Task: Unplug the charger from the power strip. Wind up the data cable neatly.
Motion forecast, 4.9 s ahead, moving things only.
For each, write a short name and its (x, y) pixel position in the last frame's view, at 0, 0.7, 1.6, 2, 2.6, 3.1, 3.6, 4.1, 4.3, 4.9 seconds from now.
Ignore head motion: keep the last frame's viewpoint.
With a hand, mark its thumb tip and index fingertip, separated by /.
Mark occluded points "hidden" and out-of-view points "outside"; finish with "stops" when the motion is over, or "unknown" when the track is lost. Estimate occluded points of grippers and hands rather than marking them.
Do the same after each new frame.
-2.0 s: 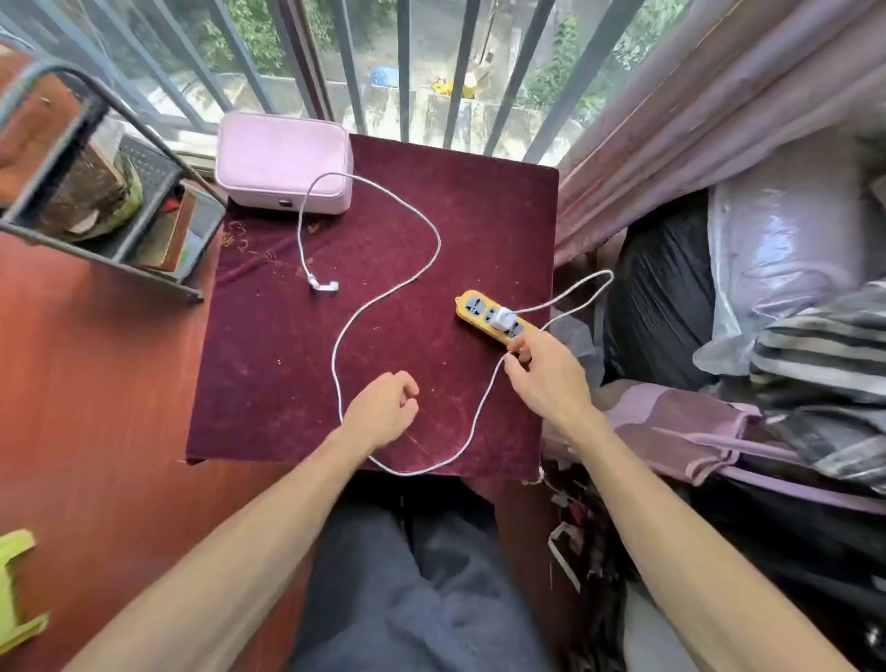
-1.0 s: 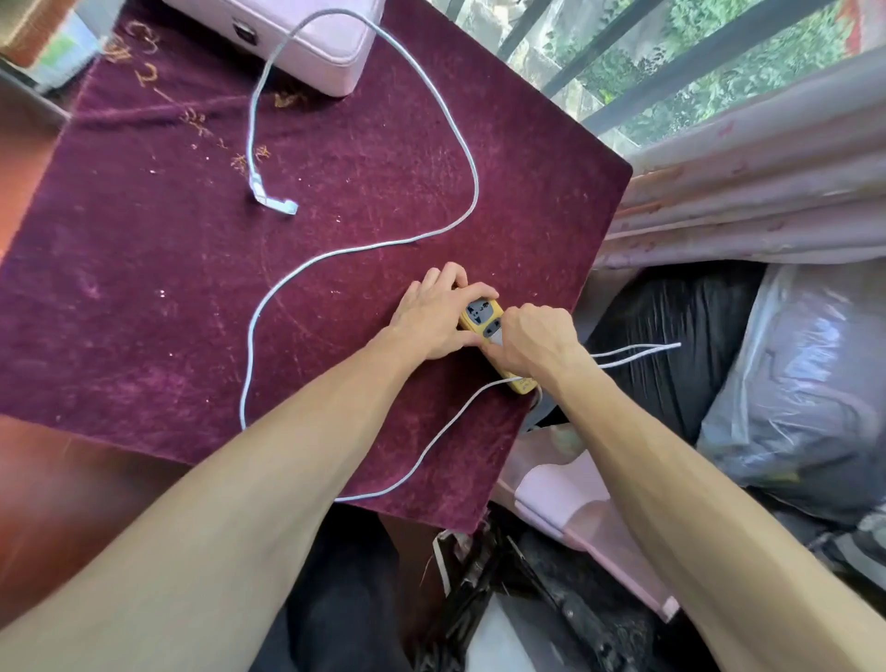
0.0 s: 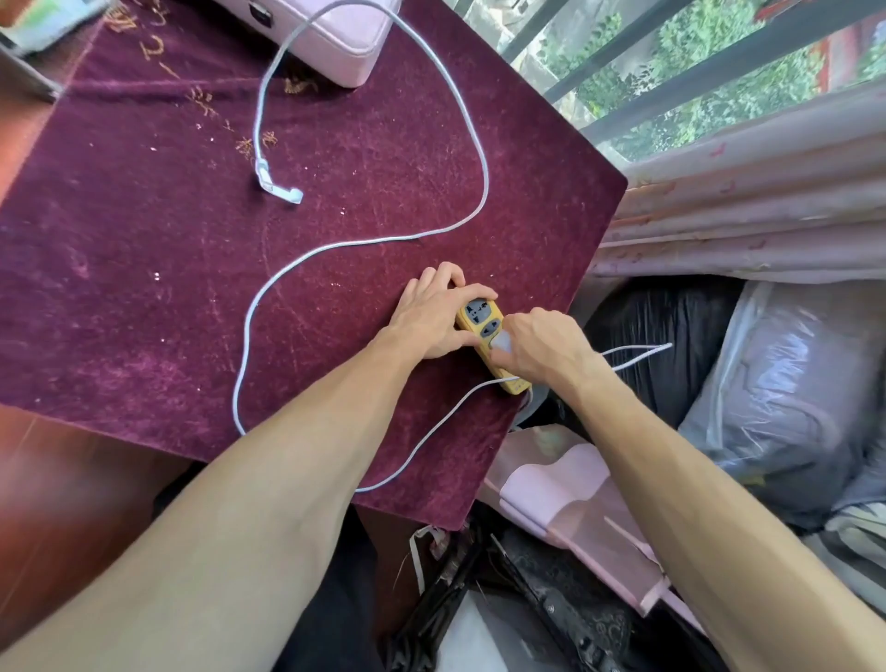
white charger plug: (503, 342) outside hidden hidden (87, 591) (86, 359) (70, 390) stops
white data cable: (256, 302) (230, 448) outside outside (245, 608) (241, 481) (259, 660) outside outside hidden
left hand: (480, 340)/(492, 296) outside unknown
right hand: (491, 342)/(520, 336) outside unknown

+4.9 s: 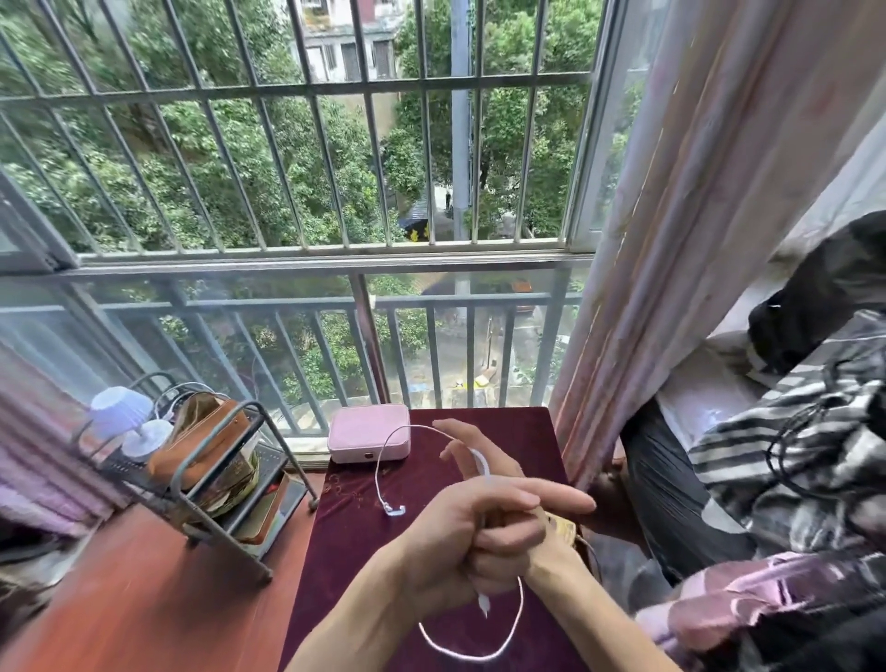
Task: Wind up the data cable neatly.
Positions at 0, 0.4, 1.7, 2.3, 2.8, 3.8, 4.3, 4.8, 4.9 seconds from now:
white data cable: (471, 657) (425, 535) (516, 492) (518, 483) (470, 482) (501, 497) (496, 488) (464, 475) (465, 480)
left hand: (536, 501)/(590, 510) (491, 441)/(532, 419) (512, 416)/(591, 499) (562, 438)/(593, 444) (485, 410)/(515, 414) (501, 419)/(580, 502) (542, 459)/(579, 446) (491, 446)/(497, 405) (486, 452)/(481, 402)

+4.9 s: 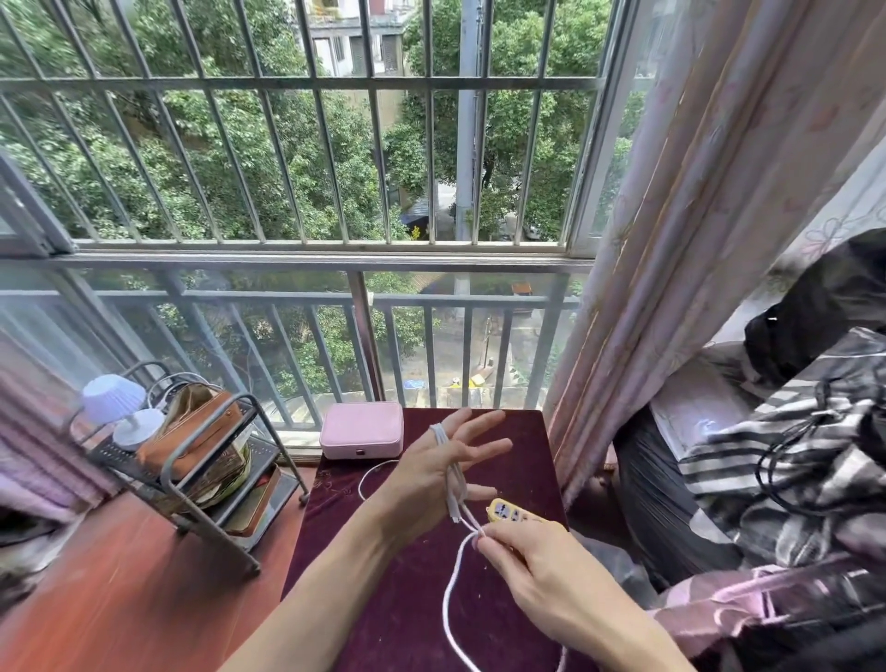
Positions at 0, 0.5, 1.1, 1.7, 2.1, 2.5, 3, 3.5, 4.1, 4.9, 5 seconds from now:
white data cable: (454, 485) (488, 521) (489, 495) (476, 431) (477, 445) (510, 460) (515, 414) (503, 421) (475, 431) (492, 457) (490, 467)
left hand: (477, 457)/(474, 406) (539, 485)/(564, 505) (528, 440)/(563, 481) (507, 364)/(523, 385) (497, 392)/(508, 400) (550, 408)/(566, 452) (556, 400)/(582, 425) (532, 366)/(540, 419) (513, 402)/(528, 397) (508, 403)/(554, 480) (531, 425)/(543, 481)
right hand: (475, 535)/(490, 557) (504, 453)/(504, 454) (511, 426)/(497, 422) (489, 468)/(469, 482) (497, 515)/(523, 524) (530, 408)/(537, 402) (529, 376)/(520, 372) (517, 394)/(504, 382) (480, 467)/(476, 489) (506, 386)/(504, 392) (508, 389)/(501, 398)

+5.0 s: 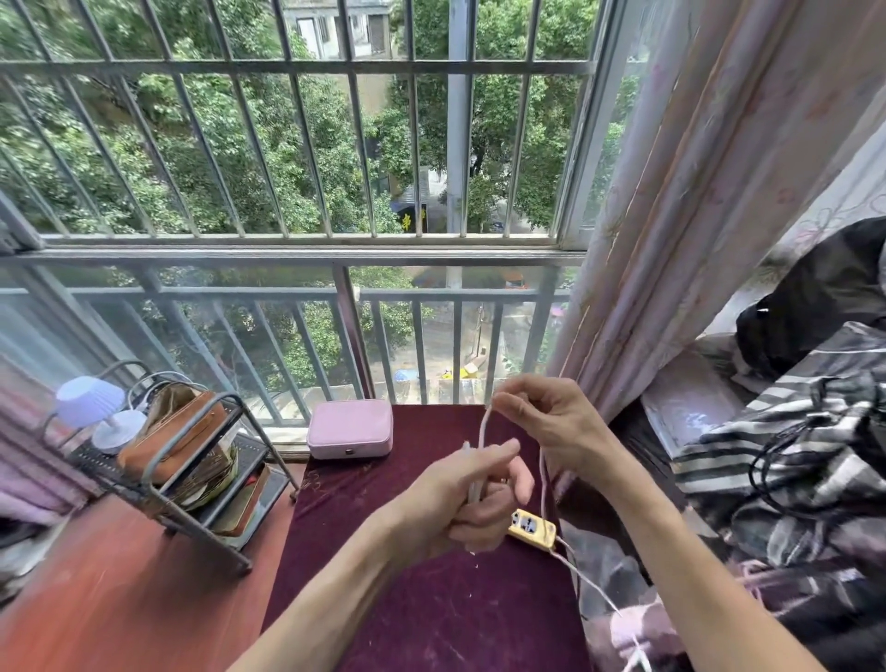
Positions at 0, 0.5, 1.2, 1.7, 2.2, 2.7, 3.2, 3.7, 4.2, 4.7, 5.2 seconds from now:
white data cable: (475, 485) (454, 428) (477, 473) (500, 478) (472, 457) (442, 431) (496, 511) (469, 485) (443, 422) (458, 444) (476, 477)
left hand: (518, 441)/(531, 502) (478, 380)/(494, 411) (515, 451)/(540, 499) (523, 435)/(483, 489) (495, 429)/(516, 415) (470, 437)/(496, 432) (504, 441)/(574, 543) (501, 439)/(502, 486) (453, 383)/(476, 382) (483, 457)/(505, 468) (480, 405)/(539, 456)
right hand: (494, 399)/(487, 409) (472, 447)/(450, 469) (499, 447)/(502, 450) (508, 427)/(489, 437) (477, 480)/(483, 523) (481, 519)/(493, 554) (508, 459)/(513, 469) (494, 443)/(475, 467) (466, 487)/(445, 484) (472, 494)/(448, 517) (508, 412)/(476, 451)

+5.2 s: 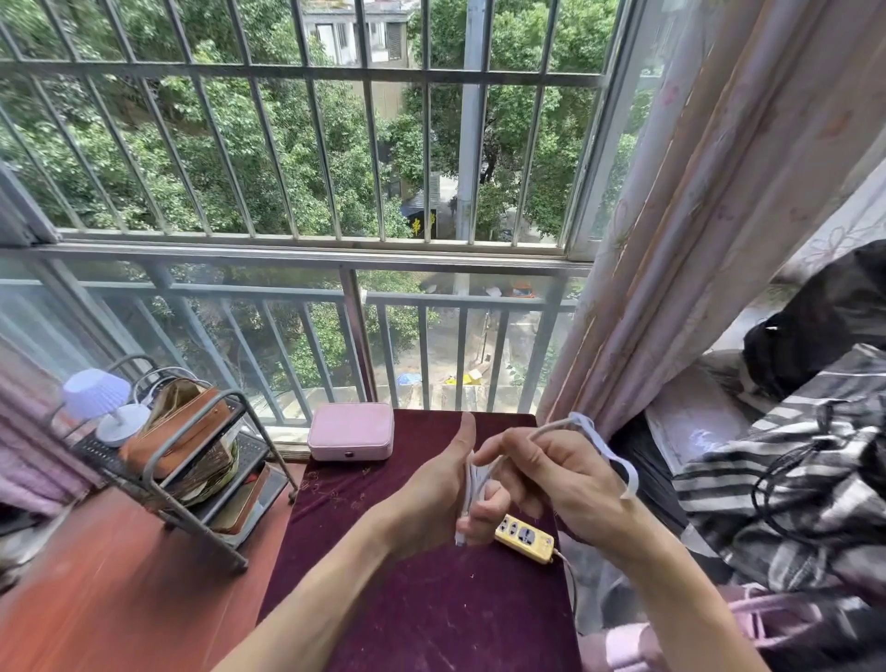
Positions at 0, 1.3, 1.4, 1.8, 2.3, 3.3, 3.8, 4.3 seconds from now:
white data cable: (473, 488) (474, 442) (476, 442) (451, 420) (456, 419) (474, 503) (483, 464) (466, 457)
left hand: (480, 415)/(538, 469) (477, 401)/(434, 450) (483, 400)/(439, 452) (428, 368)/(411, 459) (431, 364)/(425, 451) (506, 414)/(478, 457) (463, 414)/(472, 487) (453, 416)/(440, 475)
right hand: (507, 424)/(473, 461) (577, 384)/(559, 369) (513, 403)/(490, 376) (461, 428)/(427, 418) (467, 414)/(438, 433) (474, 459)/(460, 447) (463, 455)/(465, 447) (505, 445)/(501, 424)

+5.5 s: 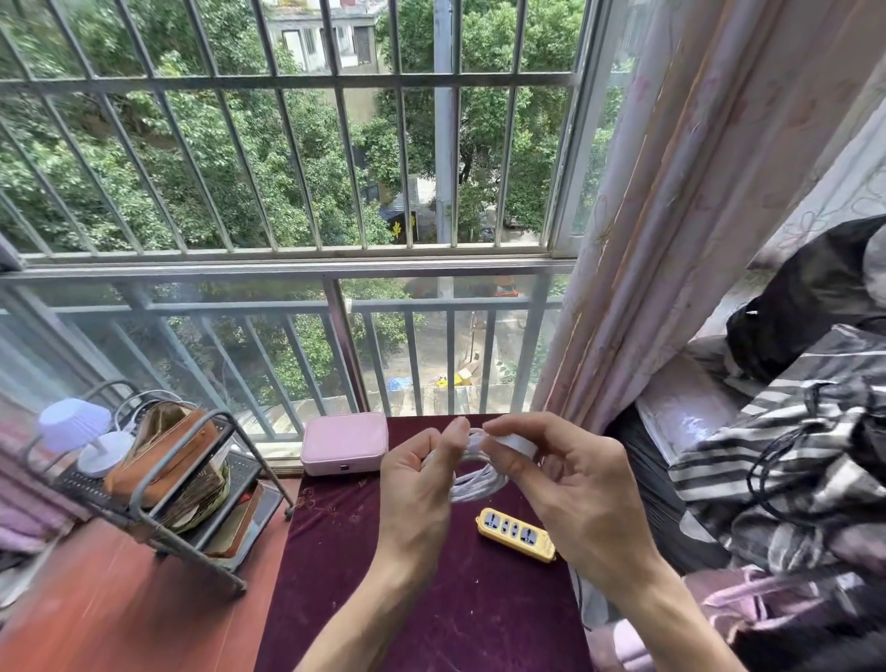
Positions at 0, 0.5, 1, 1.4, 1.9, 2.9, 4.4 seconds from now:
white data cable: (478, 468) (494, 487) (477, 451) (486, 453) (502, 481) (484, 485) (481, 493)
left hand: (464, 430)/(464, 476) (488, 448)/(453, 501) (448, 406)/(473, 447) (468, 417)/(494, 450) (488, 445)/(457, 500) (475, 453)/(468, 499) (463, 433)/(500, 477)
right hand: (486, 445)/(486, 423) (514, 406)/(509, 402) (466, 510)/(457, 501) (478, 490)/(472, 470) (493, 492)/(506, 445) (478, 497)/(459, 447) (489, 486)/(489, 490)

